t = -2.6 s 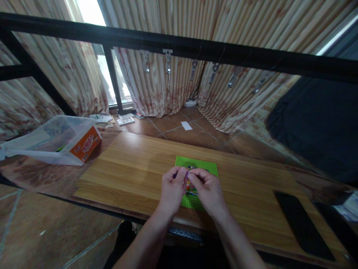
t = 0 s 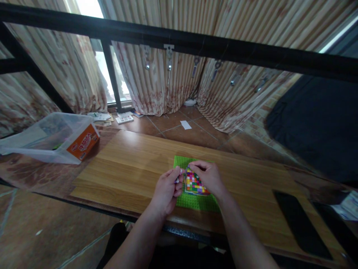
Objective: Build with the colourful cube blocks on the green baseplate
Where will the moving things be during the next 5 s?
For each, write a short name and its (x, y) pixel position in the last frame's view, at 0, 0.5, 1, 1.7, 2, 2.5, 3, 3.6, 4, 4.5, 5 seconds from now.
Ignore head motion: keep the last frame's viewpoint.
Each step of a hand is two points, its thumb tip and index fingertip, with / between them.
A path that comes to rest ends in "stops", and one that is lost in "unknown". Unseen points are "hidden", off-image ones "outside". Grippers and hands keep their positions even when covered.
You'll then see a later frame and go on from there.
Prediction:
handful of small cube blocks: (177, 180) (186, 186) (186, 186) (179, 181) (178, 182) (178, 181) (179, 180) (182, 182) (184, 184) (180, 181) (179, 182)
white cube block: hidden (192, 178) (196, 177) (194, 167) stops
pink cube block: hidden hidden hidden hidden hidden hidden hidden (188, 176) (190, 176) (203, 168) (196, 167)
left hand: (184, 167)/(184, 174) (194, 172)/(191, 181) (195, 173)/(191, 182) (186, 169)/(185, 176) (186, 169)/(184, 176) unknown
right hand: (190, 166)/(187, 166) (194, 177)/(185, 173) (197, 178)/(196, 178) (195, 166)/(193, 168) (194, 166)/(193, 169) (193, 166)/(192, 167) (193, 167)/(191, 167) (192, 175)/(188, 171) (191, 177)/(190, 172) (203, 167)/(202, 168) (197, 166)/(194, 169)

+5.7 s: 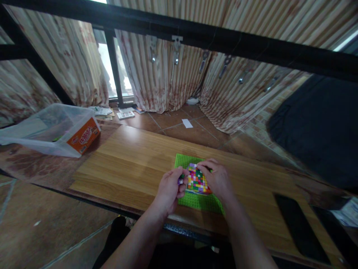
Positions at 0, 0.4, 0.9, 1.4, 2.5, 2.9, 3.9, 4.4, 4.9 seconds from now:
magenta cube block: hidden hidden (189, 173) (191, 173) (202, 166) (199, 167) (199, 167) hidden hidden
left hand: (185, 168)/(188, 174) (186, 170)/(189, 175) (189, 172)/(191, 172) (193, 169)/(196, 166) (187, 166)/(189, 171) (187, 166)/(189, 171) (186, 166)/(192, 172) (191, 172)/(195, 167) (193, 170)/(193, 169)
right hand: (199, 165)/(196, 168) (198, 165)/(195, 168) (204, 162)/(201, 161) (193, 174)/(185, 175) (205, 167)/(200, 166) (202, 167)/(197, 161) (200, 167)/(200, 154) (195, 176)/(189, 173) (198, 173)/(194, 172)

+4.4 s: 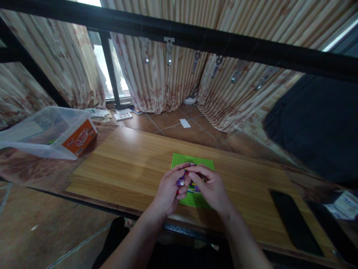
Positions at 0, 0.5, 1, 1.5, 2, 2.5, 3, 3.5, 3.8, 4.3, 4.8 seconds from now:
purple cube block: hidden hidden hidden hidden hidden hidden hidden hidden (177, 174) (180, 175) (185, 170)
left hand: (187, 171)/(190, 166) (188, 169)/(189, 168) (184, 170)/(187, 168) (187, 173)/(189, 167) (188, 173)/(189, 166) (189, 174)/(193, 169) (188, 172)/(189, 168) (180, 163)/(184, 172) (173, 160)/(184, 173) (180, 162)/(184, 179) (187, 169)/(183, 175)
right hand: (190, 174)/(185, 172) (194, 171)/(190, 171) (190, 167)/(189, 166) (189, 166)/(189, 165) (188, 166)/(190, 165) (188, 163)/(190, 166) (187, 163)/(189, 164) (186, 167)/(182, 169) (181, 175)/(176, 177) (184, 172)/(180, 175) (186, 172)/(183, 172)

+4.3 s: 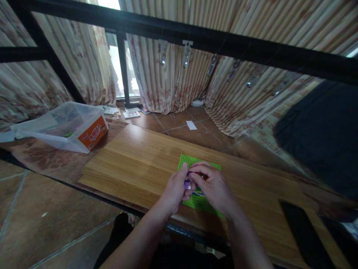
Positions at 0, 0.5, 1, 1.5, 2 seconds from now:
purple cube block: (189, 176) (193, 172) (194, 170) (199, 168) (198, 167)
left hand: (189, 163)/(192, 181) (196, 170)/(191, 176) (197, 171)/(193, 175) (196, 175)/(194, 169) (200, 176)/(198, 171)
right hand: (192, 173)/(188, 176) (194, 173)/(191, 173) (197, 171)/(194, 171) (200, 169)/(198, 170) (197, 168)/(198, 166)

